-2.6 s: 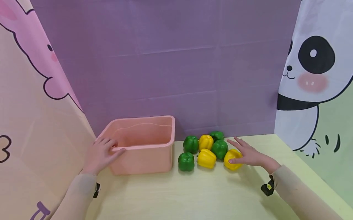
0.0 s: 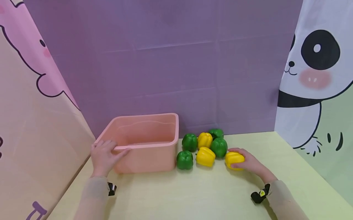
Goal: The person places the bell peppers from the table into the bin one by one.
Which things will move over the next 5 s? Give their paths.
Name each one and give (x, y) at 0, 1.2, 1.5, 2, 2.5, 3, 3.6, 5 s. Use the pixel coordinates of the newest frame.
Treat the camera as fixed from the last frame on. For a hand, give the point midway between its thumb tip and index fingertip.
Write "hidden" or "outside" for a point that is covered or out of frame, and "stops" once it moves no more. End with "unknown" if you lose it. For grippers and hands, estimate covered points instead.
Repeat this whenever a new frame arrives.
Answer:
pink plastic bin: (142, 144) (152, 143) (147, 144) stops
left hand: (120, 149) (132, 149) (127, 150) (126, 148) (126, 149) stops

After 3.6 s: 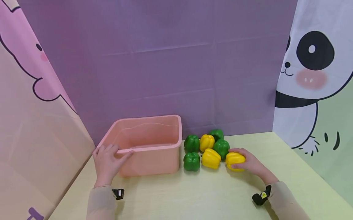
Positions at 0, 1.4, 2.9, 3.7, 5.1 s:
yellow bell pepper: (235, 161) (235, 158) (222, 150) (215, 144) (195, 129)
right hand: (224, 156) (224, 154) (211, 147) (203, 142) (185, 127)

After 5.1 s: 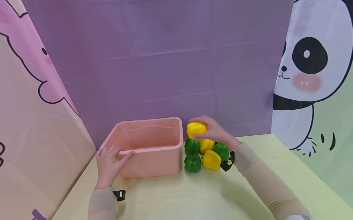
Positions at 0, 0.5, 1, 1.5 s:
yellow bell pepper: (196, 130) (189, 129) (180, 129) (174, 129)
right hand: (186, 129) (179, 127) (170, 127) (164, 127)

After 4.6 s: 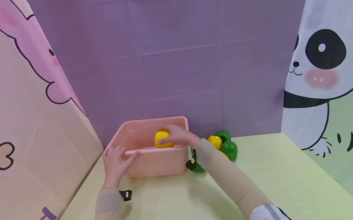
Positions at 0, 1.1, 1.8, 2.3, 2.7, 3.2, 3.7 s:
right hand: (153, 138) (152, 145) (156, 150) (152, 147) (150, 142) (159, 133) (182, 127)

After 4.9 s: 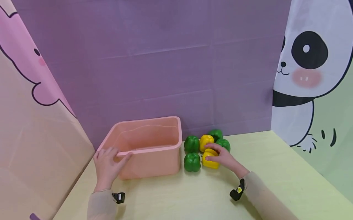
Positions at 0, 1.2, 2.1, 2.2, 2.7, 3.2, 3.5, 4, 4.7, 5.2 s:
yellow bell pepper: (210, 159) (210, 160) (210, 161) (210, 161) (210, 161) (211, 160) (211, 159) (211, 157) (213, 153) (213, 150)
right hand: (200, 151) (200, 158) (200, 159) (200, 158) (201, 157) (201, 156) (201, 156) (201, 153) (203, 151) (203, 148)

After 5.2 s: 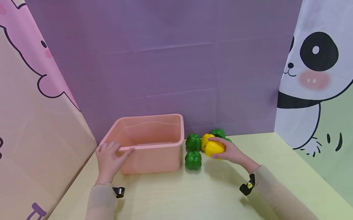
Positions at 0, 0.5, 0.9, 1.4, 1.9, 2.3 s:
yellow bell pepper: (215, 149) (214, 148) (213, 144) (212, 139) (210, 135) (208, 131)
right hand: (204, 147) (204, 145) (203, 141) (202, 137) (199, 132) (197, 129)

